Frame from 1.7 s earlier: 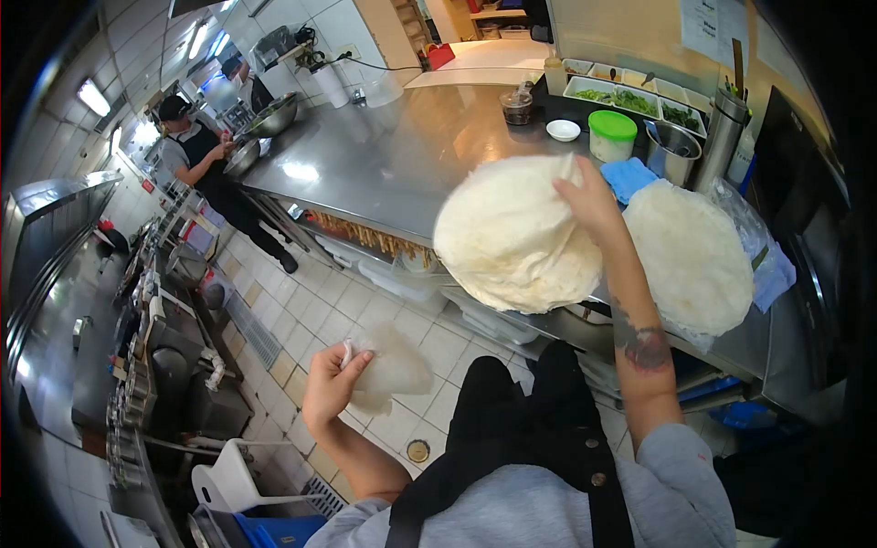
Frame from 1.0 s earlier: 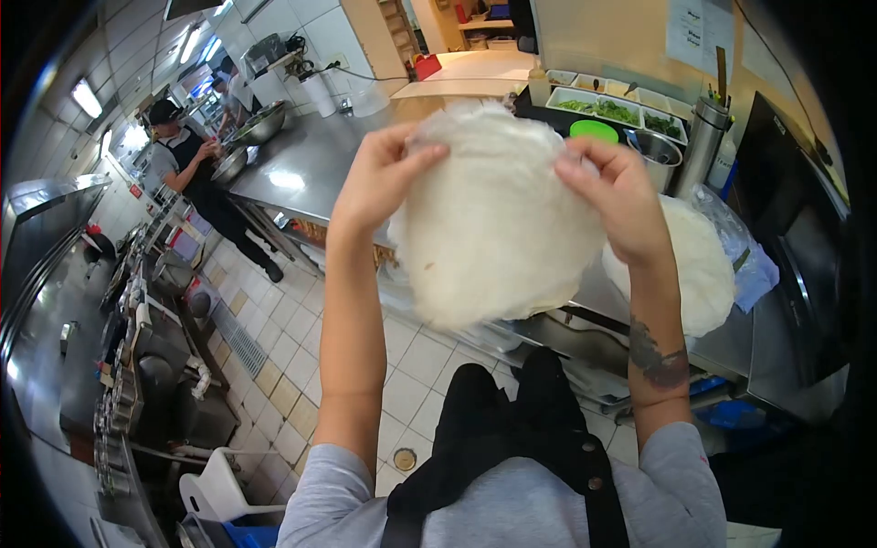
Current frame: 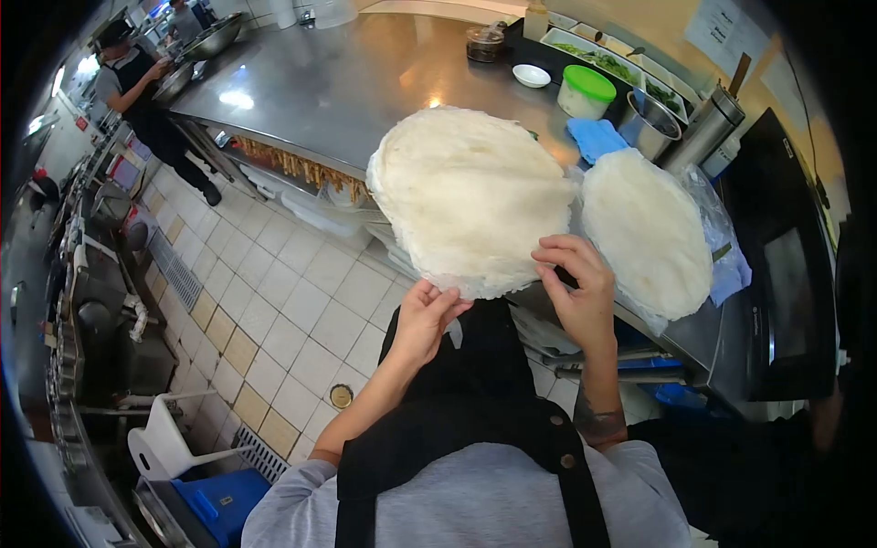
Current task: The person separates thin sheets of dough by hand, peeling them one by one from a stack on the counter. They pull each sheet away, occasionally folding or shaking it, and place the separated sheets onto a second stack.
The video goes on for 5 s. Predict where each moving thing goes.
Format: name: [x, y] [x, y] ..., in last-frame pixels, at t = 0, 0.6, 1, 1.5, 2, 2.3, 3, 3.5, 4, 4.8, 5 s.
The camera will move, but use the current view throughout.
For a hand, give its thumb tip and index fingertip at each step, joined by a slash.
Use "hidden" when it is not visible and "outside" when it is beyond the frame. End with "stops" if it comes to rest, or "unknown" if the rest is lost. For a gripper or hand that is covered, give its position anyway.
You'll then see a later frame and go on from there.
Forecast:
thin translucent dough sheet: [482, 226] [470, 219] [466, 218] [476, 227] [479, 216] [485, 217] [485, 212] [485, 214] [480, 220] [462, 233] [471, 251]
left hand: [454, 287]/[456, 271] [448, 285]/[446, 261] [449, 282]/[442, 256] [454, 286]/[448, 271] [438, 280]/[434, 276] [443, 279]/[443, 282] [442, 281]/[436, 282] [436, 272]/[433, 272] [435, 283]/[433, 275] [406, 301]/[414, 289] [405, 320]/[409, 294]
right hand: [546, 269]/[543, 256] [494, 299]/[502, 273] [482, 293]/[488, 283] [554, 305]/[563, 273] [575, 271]/[567, 254] [553, 271]/[562, 252] [567, 267]/[565, 253] [570, 273]/[568, 257] [555, 278]/[566, 246] [549, 266]/[574, 230] [548, 272]/[571, 232]

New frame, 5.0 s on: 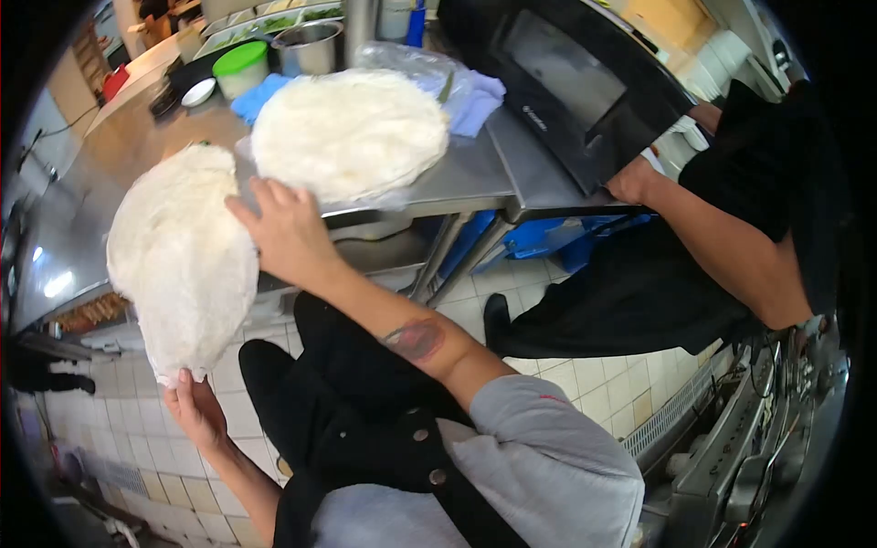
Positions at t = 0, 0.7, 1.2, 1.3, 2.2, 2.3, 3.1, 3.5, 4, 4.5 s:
thin translucent dough sheet: [188, 281] [107, 298] [206, 208] [205, 211] [186, 207] [195, 202] [197, 206] [194, 208] [205, 196] [228, 188]
left hand: [179, 376]/[172, 352] [44, 238]/[46, 237] [168, 315]/[177, 312] [185, 314]/[197, 307] [172, 281]/[184, 270] [173, 275]/[182, 263] [198, 285]/[199, 272] [194, 285]/[194, 272] [185, 282]/[195, 286] [169, 287]/[175, 285]
right hand: [250, 245]/[234, 199] [154, 323]/[147, 324] [244, 255]/[243, 260] [250, 254]/[250, 260] [195, 216]/[200, 227] [197, 219]/[201, 228] [194, 271]/[192, 263] [189, 269]/[191, 263] [190, 273]/[189, 266] [179, 277]/[186, 271]

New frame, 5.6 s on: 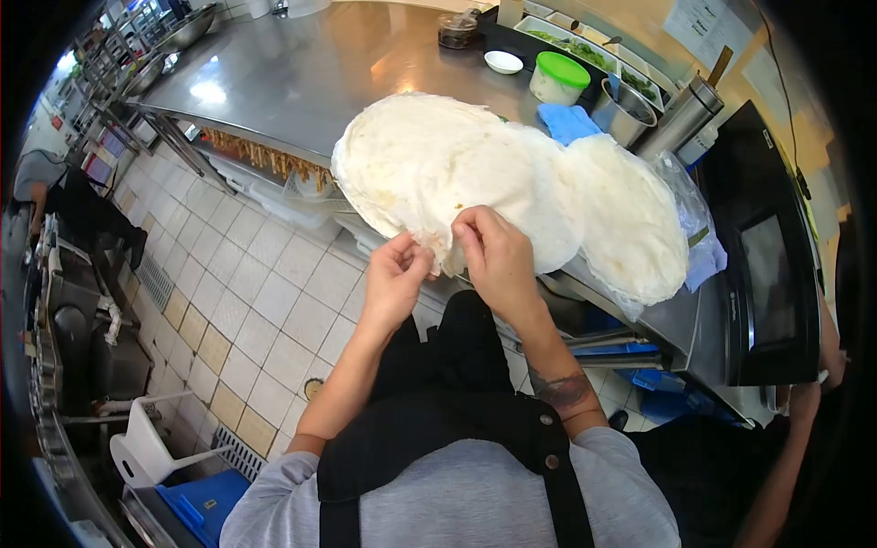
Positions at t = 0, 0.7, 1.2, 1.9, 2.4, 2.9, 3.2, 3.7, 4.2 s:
thin translucent dough sheet: [496, 195] [483, 192] [474, 194] [469, 222] [462, 235] [460, 232] [460, 262] [477, 267] [468, 251]
left hand: [431, 248]/[439, 241] [437, 245]/[434, 240] [426, 242]/[428, 220] [415, 268]/[423, 240] [402, 236]/[409, 217] [424, 241]/[415, 229] [439, 239]/[423, 221] [454, 244]/[442, 247] [445, 245]/[435, 234]
right hand: [456, 232]/[462, 220] [455, 216]/[461, 216] [479, 207]/[484, 197] [489, 193]/[477, 186] [440, 226]/[447, 200] [491, 183]/[503, 178] [456, 215]/[473, 204] [489, 234]/[500, 235] [508, 216]/[511, 210]

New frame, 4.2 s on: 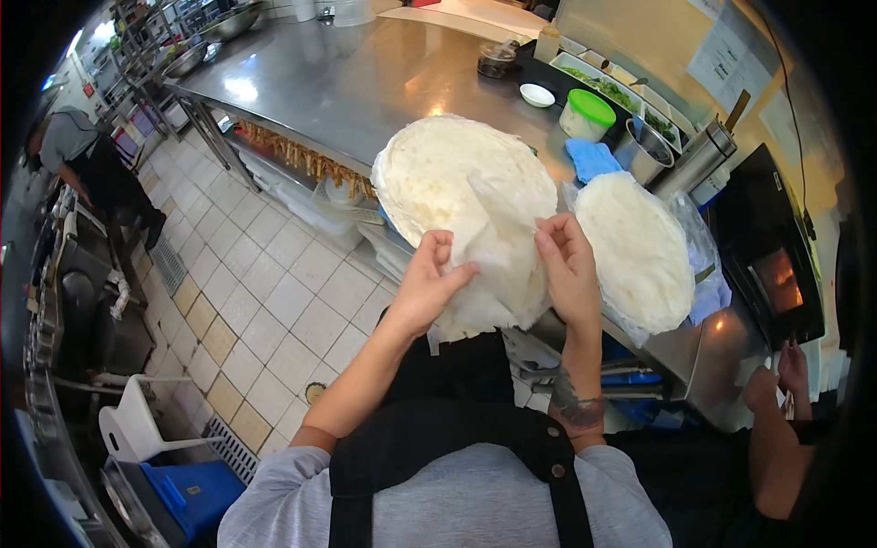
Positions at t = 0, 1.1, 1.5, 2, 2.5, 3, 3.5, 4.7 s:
thin translucent dough sheet: [496, 267] [440, 290] [425, 308] [375, 305] [416, 326] [345, 332] [284, 319] [427, 339]
thin translucent dough sheet: hidden hidden hidden [465, 306] [489, 290] [500, 276] [556, 278] [669, 246]
left hand: [476, 259]/[467, 249] [419, 283]/[416, 276] [441, 309]/[435, 301] [330, 272]/[337, 276] [421, 324]/[417, 299] [304, 340]/[291, 315] [282, 302]/[281, 295] [420, 333]/[421, 322]
right hand: [535, 238]/[537, 233] [478, 269]/[473, 256] [445, 326]/[444, 294] [484, 283]/[488, 280] [505, 262]/[512, 259] [564, 239]/[564, 237] [560, 225]/[552, 230] [600, 321]/[623, 231]

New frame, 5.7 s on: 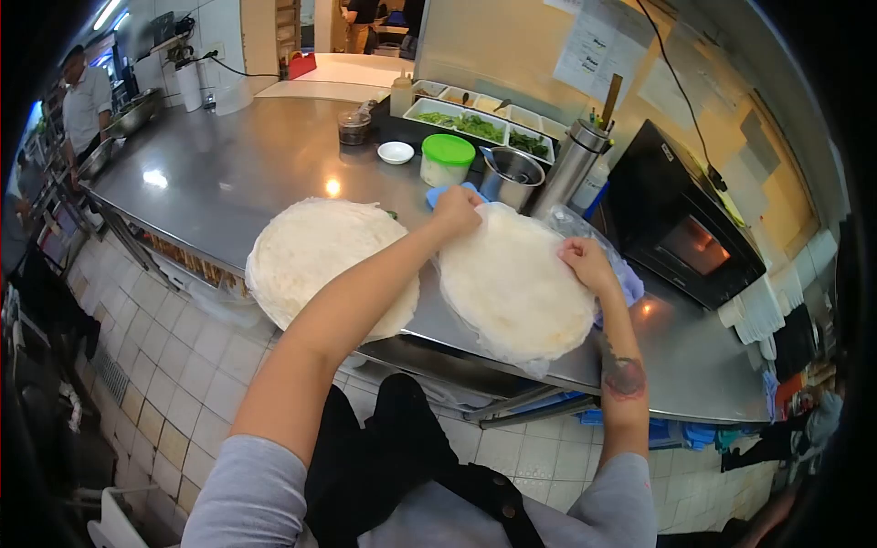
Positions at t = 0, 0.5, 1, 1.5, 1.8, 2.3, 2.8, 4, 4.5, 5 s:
left hand: [480, 217]/[480, 207] [514, 283]/[514, 242] [474, 335]/[472, 295] [293, 342]/[300, 335] [284, 328]/[289, 324] [287, 304]/[291, 307] [292, 301]/[296, 304] [309, 299]/[302, 304] [310, 309]/[299, 312] [299, 298]/[289, 301]
right hand: [562, 252]/[562, 253] [553, 252]/[552, 228] [541, 269]/[538, 240] [380, 351]/[366, 320] [327, 335]/[326, 311] [297, 325]/[303, 306] [310, 304]/[310, 301] [308, 295]/[315, 291] [327, 300]/[325, 296] [300, 320]/[309, 295]

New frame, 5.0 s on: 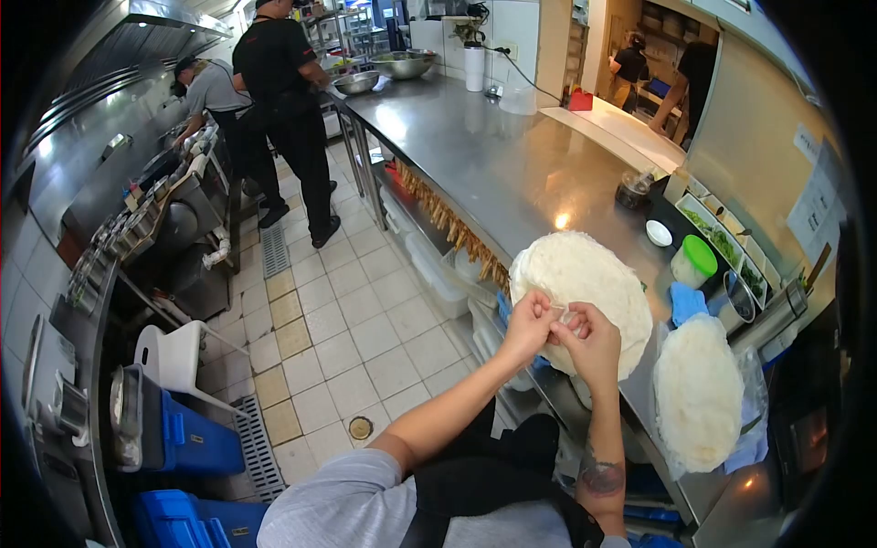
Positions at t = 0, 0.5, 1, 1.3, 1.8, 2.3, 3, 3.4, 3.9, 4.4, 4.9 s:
round white layered dough sheet: [582, 292] [585, 293] [579, 310] [577, 313] [566, 322] [560, 331] [516, 353] [521, 396] [539, 430] [523, 452] [527, 430]
left hand: [558, 311]/[549, 308] [563, 321]/[553, 319] [565, 295]/[557, 288] [569, 320]/[568, 312] [527, 340]/[531, 327] [549, 327]/[552, 305] [506, 357]/[508, 329] [524, 364]/[520, 342] [531, 400]/[535, 383] [541, 424]/[525, 410] [534, 400]/[530, 393]
right hand: [556, 329]/[572, 314] [590, 315]/[591, 320] [601, 310]/[601, 314] [584, 317]/[590, 309] [607, 311]/[607, 306] [569, 341]/[575, 323] [558, 354]/[560, 338] [570, 400]/[578, 397] [566, 420]/[571, 411] [539, 443]/[552, 430] [584, 419]/[593, 418]

